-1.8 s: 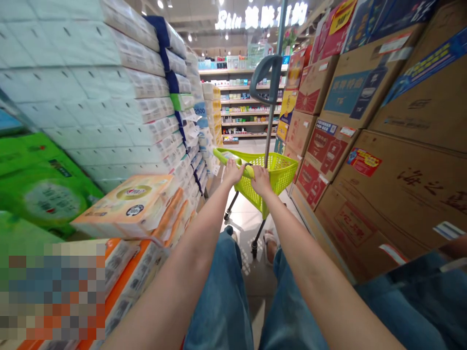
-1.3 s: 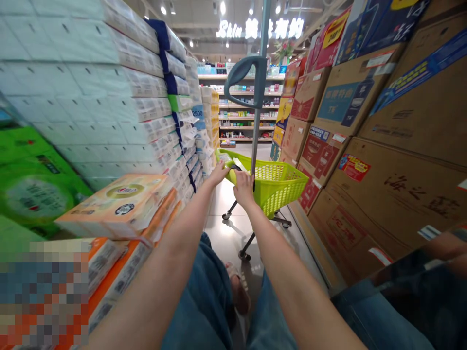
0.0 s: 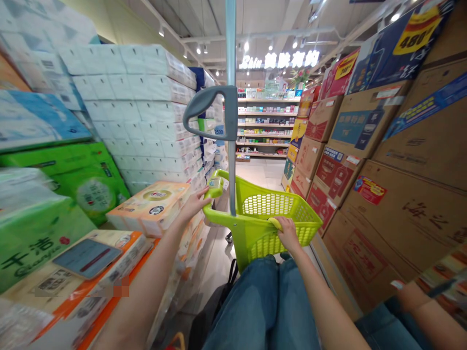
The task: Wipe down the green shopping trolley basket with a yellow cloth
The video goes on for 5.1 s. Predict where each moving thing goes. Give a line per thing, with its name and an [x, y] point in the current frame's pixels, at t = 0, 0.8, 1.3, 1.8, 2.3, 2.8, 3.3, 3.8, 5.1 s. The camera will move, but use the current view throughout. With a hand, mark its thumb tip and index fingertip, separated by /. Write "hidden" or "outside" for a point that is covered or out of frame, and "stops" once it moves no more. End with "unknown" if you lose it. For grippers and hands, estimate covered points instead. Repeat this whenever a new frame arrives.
green shopping trolley: [261, 216] [255, 220] [256, 218] [253, 222] [250, 221] stops
yellow and grey cloth: [275, 224] [269, 229] [269, 230] [264, 213] [217, 145] [215, 147] [216, 149] [216, 148] [215, 164]
left hand: [212, 199]/[211, 187] [199, 187]/[199, 176] [197, 174]/[195, 173] [208, 221]/[227, 229] [212, 217]/[231, 217] stops
right hand: [281, 231]/[272, 220] [275, 235]/[265, 225] [277, 236]/[266, 224] [276, 218]/[264, 208] [223, 165]/[198, 160] [220, 172]/[198, 166] [222, 173]/[199, 166] [222, 167]/[199, 160] [222, 185]/[202, 179]

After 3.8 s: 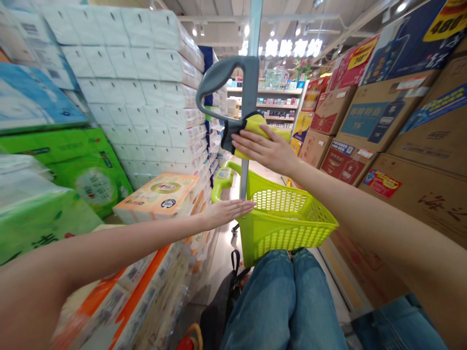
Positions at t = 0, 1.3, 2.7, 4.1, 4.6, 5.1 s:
yellow and grey cloth: [251, 133] [245, 152] [246, 146] [245, 147] [250, 131] [250, 130]
right hand: [254, 156]/[233, 147] [249, 175]/[232, 168] [255, 163]/[238, 159] [249, 169]/[232, 163] [252, 155]/[236, 146] [254, 154]/[235, 148]

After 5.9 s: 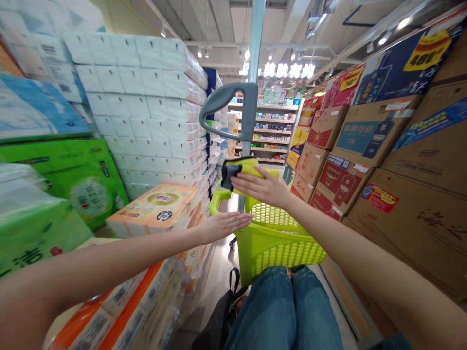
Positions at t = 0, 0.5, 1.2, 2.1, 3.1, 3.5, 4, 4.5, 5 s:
yellow and grey cloth: [244, 172] [243, 160] [241, 187] [247, 147] [245, 174] [241, 191] [243, 173] [246, 155] [248, 145]
right hand: [249, 191]/[232, 189] [250, 183]/[233, 178] [248, 200]/[233, 199] [251, 168]/[235, 161] [252, 190]/[234, 189] [248, 204]/[232, 203] [250, 191]/[232, 187] [250, 180]/[233, 172] [252, 166]/[234, 157]

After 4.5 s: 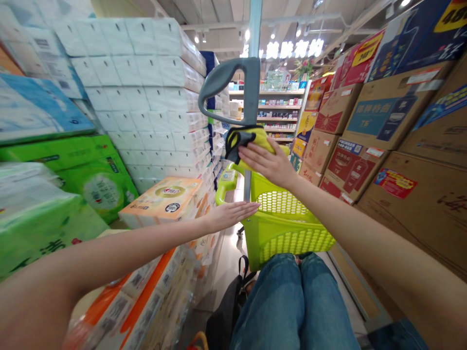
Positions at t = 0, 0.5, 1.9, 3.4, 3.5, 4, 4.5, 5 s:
green shopping trolley: [276, 216] [275, 215] [280, 210] [287, 211] [287, 211] [289, 209] [287, 209] [283, 211]
yellow and grey cloth: [250, 141] [252, 130] [266, 212] [277, 216] [277, 216] [281, 217] [272, 215] [267, 220]
left hand: [237, 212]/[256, 211] [237, 212]/[256, 211] [238, 215]/[257, 213] [279, 232]/[268, 205] [280, 228]/[273, 205] [278, 221]/[277, 206] [271, 226]/[266, 202] [257, 225]/[260, 208]
right hand: [255, 167]/[237, 160] [257, 152]/[238, 144] [272, 221]/[265, 202] [283, 221]/[273, 209] [281, 220]/[272, 208] [292, 225]/[282, 209] [280, 225]/[273, 207] [272, 229]/[262, 207]

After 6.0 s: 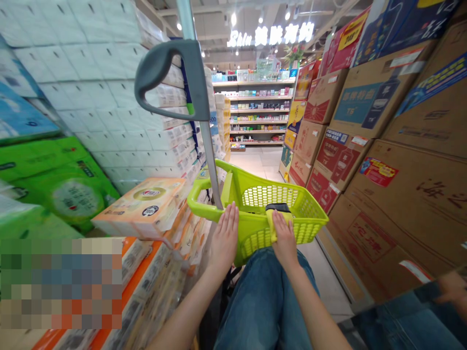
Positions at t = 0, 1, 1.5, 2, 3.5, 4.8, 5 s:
yellow and grey cloth: [279, 216] [255, 214] [281, 217] [267, 217] [282, 218] stops
right hand: [279, 238]/[273, 211] [255, 234]/[248, 208] [275, 238]/[271, 212] [267, 241]/[262, 215] [275, 239]/[274, 214] [278, 240]/[273, 214] [272, 237]/[271, 212]

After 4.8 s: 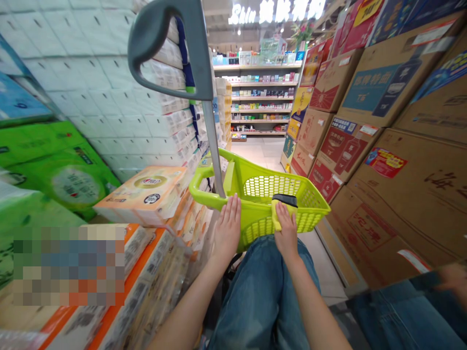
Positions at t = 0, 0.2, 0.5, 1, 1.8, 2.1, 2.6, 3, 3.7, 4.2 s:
yellow and grey cloth: [283, 208] [285, 208] [255, 203] [263, 204] [250, 201] [273, 204] [249, 201] [280, 207] [282, 208] [254, 204]
right hand: [280, 229]/[276, 204] [274, 226]/[274, 201] [255, 227]/[247, 201] [258, 223]/[254, 199] [249, 220]/[242, 197] [274, 226]/[267, 203] [244, 215]/[240, 196] [275, 224]/[272, 204] [278, 219]/[275, 203] [253, 222]/[247, 200]

